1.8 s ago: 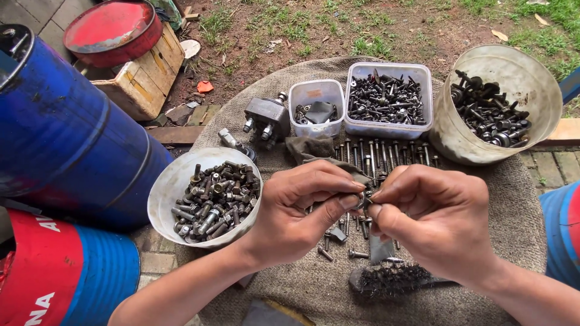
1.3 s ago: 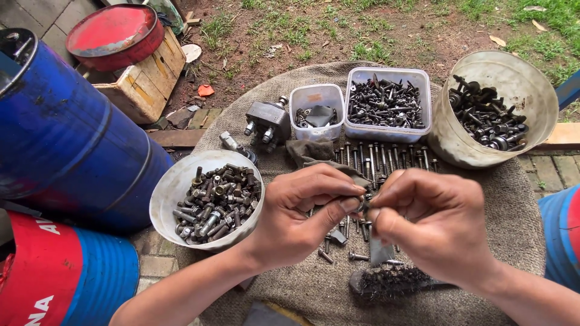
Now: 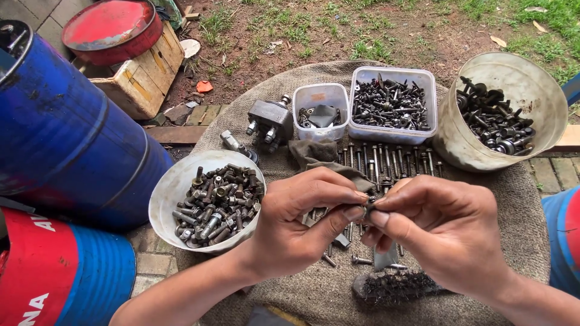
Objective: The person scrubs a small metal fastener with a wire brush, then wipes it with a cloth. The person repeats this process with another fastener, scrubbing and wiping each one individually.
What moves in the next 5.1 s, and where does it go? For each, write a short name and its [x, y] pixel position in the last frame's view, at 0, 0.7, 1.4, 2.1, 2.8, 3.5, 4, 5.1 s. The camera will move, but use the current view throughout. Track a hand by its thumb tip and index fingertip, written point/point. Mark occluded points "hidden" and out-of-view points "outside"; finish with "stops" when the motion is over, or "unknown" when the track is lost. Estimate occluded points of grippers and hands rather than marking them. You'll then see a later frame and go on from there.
small dark scrap of sandpaper: [370, 213] [370, 214] [373, 215] [376, 220] stops
right hand: [376, 223]/[380, 214] [374, 223]/[383, 224] [377, 219]/[386, 222] [378, 225]/[395, 231] [375, 229]/[392, 235] [377, 228]/[394, 235] [374, 228]/[390, 234] [377, 227]/[393, 229]

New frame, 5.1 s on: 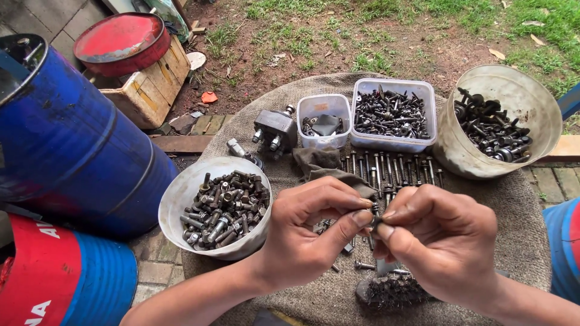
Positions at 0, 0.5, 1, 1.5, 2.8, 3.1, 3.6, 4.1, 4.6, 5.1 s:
small steel bolt: [374, 210] [374, 206] [374, 216] [376, 220] [375, 219] [375, 218] [370, 217] [373, 217] [373, 219] [374, 223]
small dark scrap of sandpaper: [378, 222] [386, 210] [378, 224] [381, 224] [374, 228] [375, 225] [369, 229] [373, 225] [375, 229] [373, 233]
left hand: [369, 219]/[369, 209] [367, 214]/[367, 205] [368, 218]/[362, 211] [373, 224]/[367, 218] [371, 218]/[355, 219] [373, 215]/[357, 224] [370, 210]/[356, 223] [371, 212]/[357, 224] [370, 214]/[354, 222] [371, 217]/[357, 226]
right hand: [379, 228]/[394, 230] [388, 213]/[401, 219] [381, 231]/[395, 235] [379, 229]/[402, 237] [374, 234]/[393, 237] [376, 229]/[395, 235] [369, 235]/[392, 243] [371, 229]/[392, 238] [377, 235]/[398, 241] [377, 238]/[393, 243]

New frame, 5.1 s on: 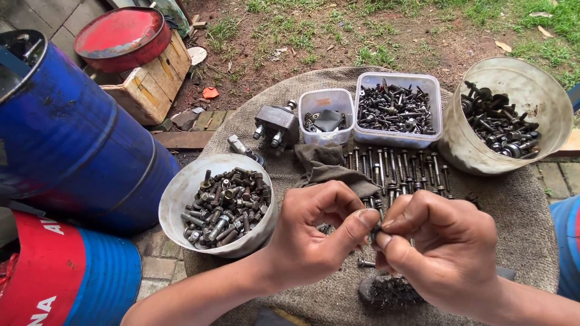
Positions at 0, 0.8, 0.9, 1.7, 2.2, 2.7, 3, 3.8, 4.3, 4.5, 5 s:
small steel bolt: [378, 223] [374, 221] [370, 204] hidden hidden hidden [384, 223] [348, 166] [338, 187] [325, 187] hidden
small dark scrap of sandpaper: [377, 233] [372, 233] [364, 247] hidden hidden hidden hidden hidden hidden hidden hidden
olive-grey cloth rag: [330, 167] [330, 167] [330, 167] [336, 224] [350, 245] [355, 235] [374, 222] [283, 129] stops
left hand: [375, 216]/[361, 226] [375, 216]/[360, 223] [369, 208]/[357, 214] [336, 215]/[333, 203] [351, 214]/[349, 207] [358, 220]/[353, 205] [374, 227]/[369, 222] [318, 195]/[331, 195] [329, 185]/[326, 184] [325, 178]/[310, 185] [233, 166]/[230, 163]
right hand: [381, 239]/[397, 243] [374, 235]/[398, 242] [365, 250]/[379, 259] [368, 207]/[344, 197] [358, 214]/[360, 198] [387, 191]/[381, 177] [410, 161]/[412, 161] [355, 172]/[353, 160] [338, 199]/[326, 186] [328, 192]/[330, 195] [314, 197]/[299, 178]

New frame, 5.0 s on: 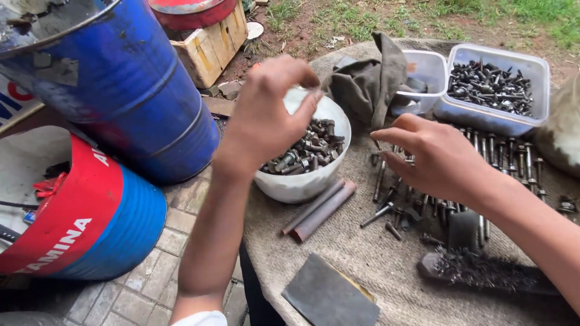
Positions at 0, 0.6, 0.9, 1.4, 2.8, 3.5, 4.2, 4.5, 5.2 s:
olive-grey cloth rag: [367, 86] [367, 86] [367, 86] [367, 86] [367, 86] [397, 79] [473, 196] [510, 142] [431, 223]
steel bolt with shiny hex head: hidden hidden hidden hidden [450, 154] [441, 101] [463, 120] [473, 129] [456, 113]
left hand: [319, 95]/[318, 89] [314, 134]/[314, 126] [303, 119]/[304, 121] [312, 104]/[307, 106] [463, 151]/[461, 136] [431, 114]/[437, 92] [468, 165]/[450, 177] [455, 154]/[462, 129] [445, 131]/[447, 111]
right hand: [383, 157]/[369, 135] [345, 142]/[329, 124] [332, 141]/[353, 138] [347, 107]/[342, 114] [435, 174]/[427, 159] [438, 96]/[421, 84] [493, 144]/[473, 121] outside [424, 225]/[408, 200]

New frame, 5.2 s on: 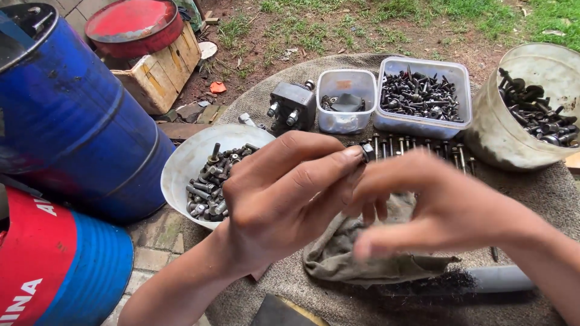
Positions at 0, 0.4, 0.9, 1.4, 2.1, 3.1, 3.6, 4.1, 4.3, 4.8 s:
olive-grey cloth rag: [367, 254] [405, 190] [400, 211] [422, 222] [395, 234] [397, 177] [395, 202] [399, 218] [408, 221] [397, 226]
steel bolt with shiny hex head: [363, 153] [367, 157] [379, 170] [391, 183] hidden hidden hidden hidden hidden hidden
left hand: [357, 171]/[354, 152] [360, 171]/[360, 156] [361, 199]/[376, 179] [377, 199]/[380, 177] [380, 205]/[379, 188] [371, 185]/[388, 167] [365, 204]/[388, 182] [389, 232]/[383, 201] [384, 239]/[384, 201] [378, 243]/[376, 206]
right hand: [358, 260]/[347, 230] [424, 134]/[405, 141] [398, 176]/[393, 167] [420, 163]/[409, 148] [393, 203]/[396, 180] [412, 180]/[410, 156] [399, 165]/[395, 155] [410, 188]/[426, 185] [406, 183]/[417, 172] [405, 197]/[415, 185]

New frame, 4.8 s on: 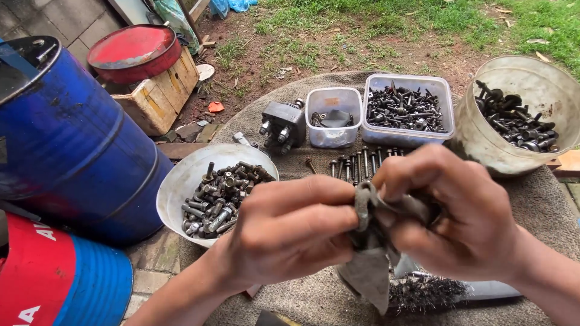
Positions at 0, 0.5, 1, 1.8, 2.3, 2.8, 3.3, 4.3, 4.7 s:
olive-grey cloth rag: [376, 235] [355, 242] [363, 206] [369, 226] [359, 232] [382, 245] [346, 241] [368, 233] [377, 234]
steel bolt with shiny hex head: hidden hidden [368, 186] hidden hidden hidden hidden [365, 203] [368, 203]
left hand: [354, 252]/[354, 218] [341, 206]/[350, 190] [328, 207]/[336, 178] [349, 216]/[347, 201] [341, 219]/[337, 214] [358, 245]/[347, 225] [331, 214]/[329, 208] [334, 215]/[338, 201] [354, 206]/[352, 197]
right hand: [386, 208]/[393, 196] [380, 233]/[425, 230] [403, 183]/[428, 147] [376, 207]/[399, 176] [376, 245]/[403, 221] [375, 212]/[363, 190] [363, 230]/[372, 212] [390, 205]/[405, 171] [384, 197]/[394, 172]

